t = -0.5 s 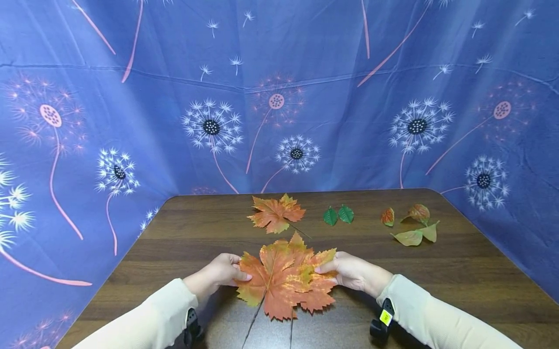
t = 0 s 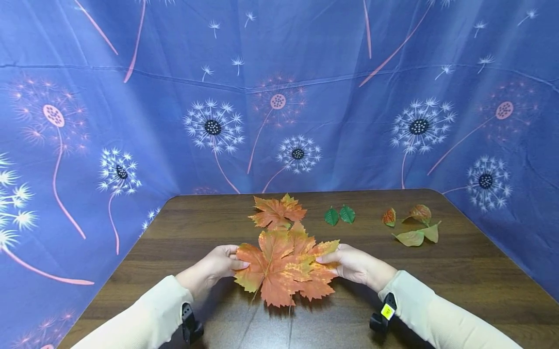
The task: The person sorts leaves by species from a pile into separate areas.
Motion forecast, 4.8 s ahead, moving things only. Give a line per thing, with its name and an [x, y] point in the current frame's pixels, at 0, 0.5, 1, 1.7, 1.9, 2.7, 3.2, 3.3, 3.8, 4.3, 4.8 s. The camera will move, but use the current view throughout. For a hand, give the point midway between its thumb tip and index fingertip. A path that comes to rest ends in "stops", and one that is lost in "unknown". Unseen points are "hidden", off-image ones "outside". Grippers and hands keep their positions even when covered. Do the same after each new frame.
large orange maple leaf: [272, 265] [266, 251] [254, 232] [233, 226] [232, 223] [229, 218] [226, 210] stops
large orange maple leaf: [313, 265] [312, 254] [310, 237] [308, 226] [305, 224] [295, 219] [292, 218] [292, 219] [289, 218] [285, 221] [282, 221]
left hand: [256, 263] [251, 253] [240, 238] [223, 231] [221, 229] [217, 224] [215, 216] [216, 213] [218, 210] [220, 209] [224, 210]
right hand: [320, 261] [326, 251] [332, 240] [333, 229] [329, 227] [319, 220] [316, 220] [317, 221] [312, 220] [307, 223] [301, 224]

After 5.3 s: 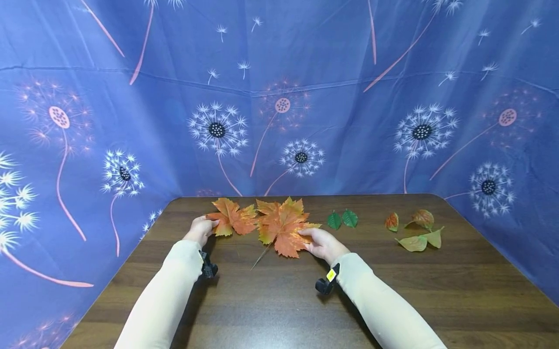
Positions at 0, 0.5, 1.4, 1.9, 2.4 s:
left hand: [224, 221] [223, 226] [213, 224] stops
right hand: [302, 231] [304, 233] [306, 230] [310, 231] [319, 228]

